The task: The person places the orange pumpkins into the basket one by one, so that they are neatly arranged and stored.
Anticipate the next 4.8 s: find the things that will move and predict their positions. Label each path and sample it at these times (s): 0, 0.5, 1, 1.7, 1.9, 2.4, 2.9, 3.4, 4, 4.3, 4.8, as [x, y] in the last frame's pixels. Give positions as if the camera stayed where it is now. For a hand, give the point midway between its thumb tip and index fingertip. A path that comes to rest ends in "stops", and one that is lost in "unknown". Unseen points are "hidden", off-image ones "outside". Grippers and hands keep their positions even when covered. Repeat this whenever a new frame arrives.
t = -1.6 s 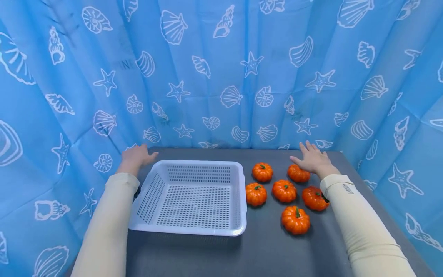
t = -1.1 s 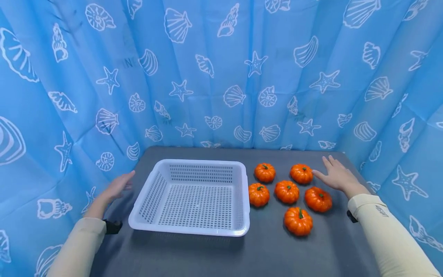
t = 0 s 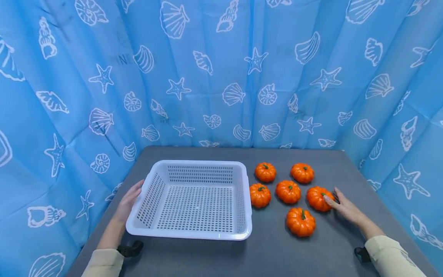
small orange pumpkin: [320, 199] [319, 198] [318, 198] [319, 197] [319, 197] [320, 195] [321, 188] [314, 177] [297, 165] [286, 161] [265, 155]
right hand: [335, 192] [328, 197] [324, 197] [324, 198] [325, 197] [327, 194] [327, 187] [319, 176] [302, 164] [292, 161] [270, 154]

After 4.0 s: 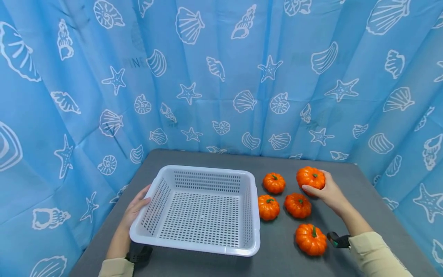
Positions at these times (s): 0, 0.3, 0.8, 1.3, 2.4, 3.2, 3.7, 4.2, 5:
small orange pumpkin: [311, 178] [300, 174] [277, 166] [257, 163] [213, 161] [188, 170] [179, 180] [175, 186] [175, 195]
right hand: [315, 176] [304, 173] [280, 164] [260, 162] [216, 161] [191, 170] [181, 181] [178, 187] [178, 195]

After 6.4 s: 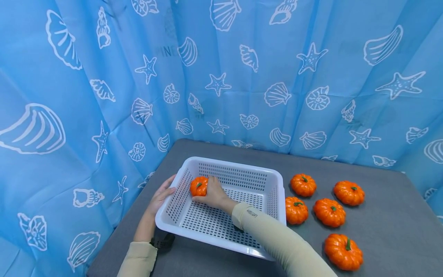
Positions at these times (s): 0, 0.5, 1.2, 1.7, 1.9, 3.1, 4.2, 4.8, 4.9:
right hand: [204, 187] [206, 189] [210, 181] [226, 159] [247, 148] [340, 159] [365, 190] [360, 189] [360, 189]

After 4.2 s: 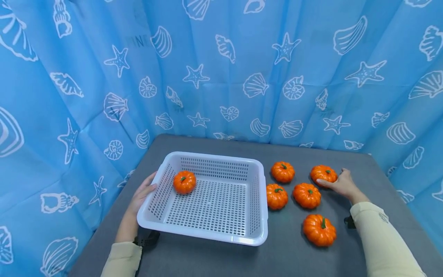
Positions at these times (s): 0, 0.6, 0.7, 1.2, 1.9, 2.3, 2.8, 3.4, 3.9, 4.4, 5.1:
small orange pumpkin: [323, 175] [324, 175] [323, 175] [324, 173] [322, 173] [318, 164] [306, 154] [280, 149] [261, 142] [239, 143] [223, 146]
right hand: [337, 173] [333, 174] [333, 174] [329, 174] [327, 173] [323, 164] [309, 154] [284, 148] [264, 142] [241, 144] [225, 147]

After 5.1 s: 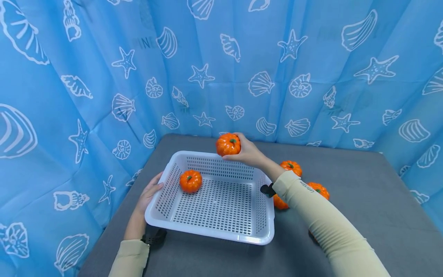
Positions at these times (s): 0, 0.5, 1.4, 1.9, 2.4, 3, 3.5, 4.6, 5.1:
small orange pumpkin: [228, 145] [218, 154] [211, 172] [210, 178] [210, 182] stops
right hand: [230, 146] [221, 155] [213, 174] [213, 179] [213, 184] [214, 184] [216, 183] [223, 182] [226, 171]

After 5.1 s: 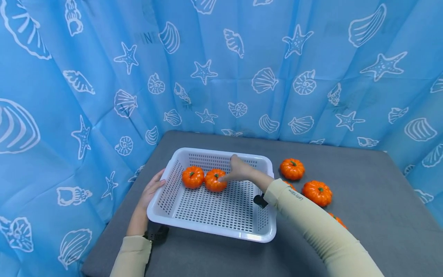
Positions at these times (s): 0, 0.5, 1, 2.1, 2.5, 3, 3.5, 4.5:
small orange pumpkin: [337, 222] [337, 222] [337, 222] [337, 222] [337, 222] [337, 222] [323, 211] [321, 209]
right hand: [228, 168] [241, 149] [277, 145] [330, 172] [341, 192] [341, 206] [339, 215] [340, 213]

